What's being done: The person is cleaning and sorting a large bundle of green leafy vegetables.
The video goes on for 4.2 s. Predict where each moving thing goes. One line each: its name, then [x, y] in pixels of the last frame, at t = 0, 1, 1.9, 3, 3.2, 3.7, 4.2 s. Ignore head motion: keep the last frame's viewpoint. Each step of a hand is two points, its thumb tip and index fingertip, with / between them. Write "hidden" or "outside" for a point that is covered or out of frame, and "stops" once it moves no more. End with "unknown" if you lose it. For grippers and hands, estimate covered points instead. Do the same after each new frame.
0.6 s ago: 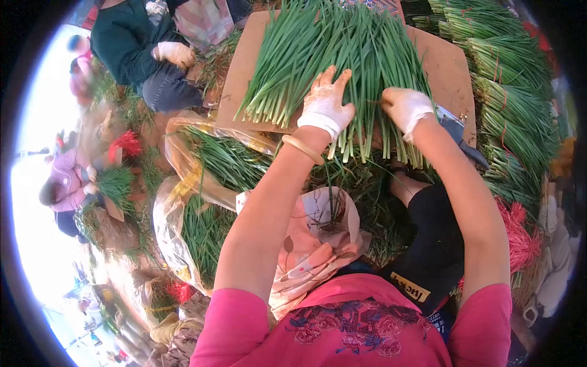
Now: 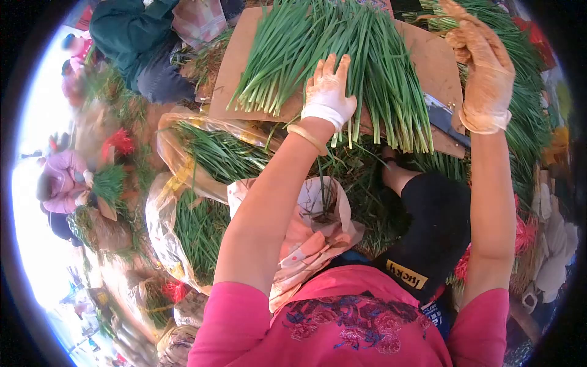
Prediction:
bunch of green chives: [378, 78] [379, 73] [370, 77] [380, 88] [385, 91] [385, 100] [385, 102]
left hand: [349, 97]/[346, 56] [364, 95]/[359, 92] [354, 87]/[381, 75] [355, 94]/[379, 91] [370, 98]/[377, 88] [369, 108]/[373, 91] [364, 103]/[372, 91]
right hand: [463, 29]/[453, 18] [396, 121]/[397, 122] [381, 105]/[377, 101] [544, 114]/[542, 131] [419, 171]/[416, 175] [370, 147]/[362, 149] [385, 165]/[378, 161]

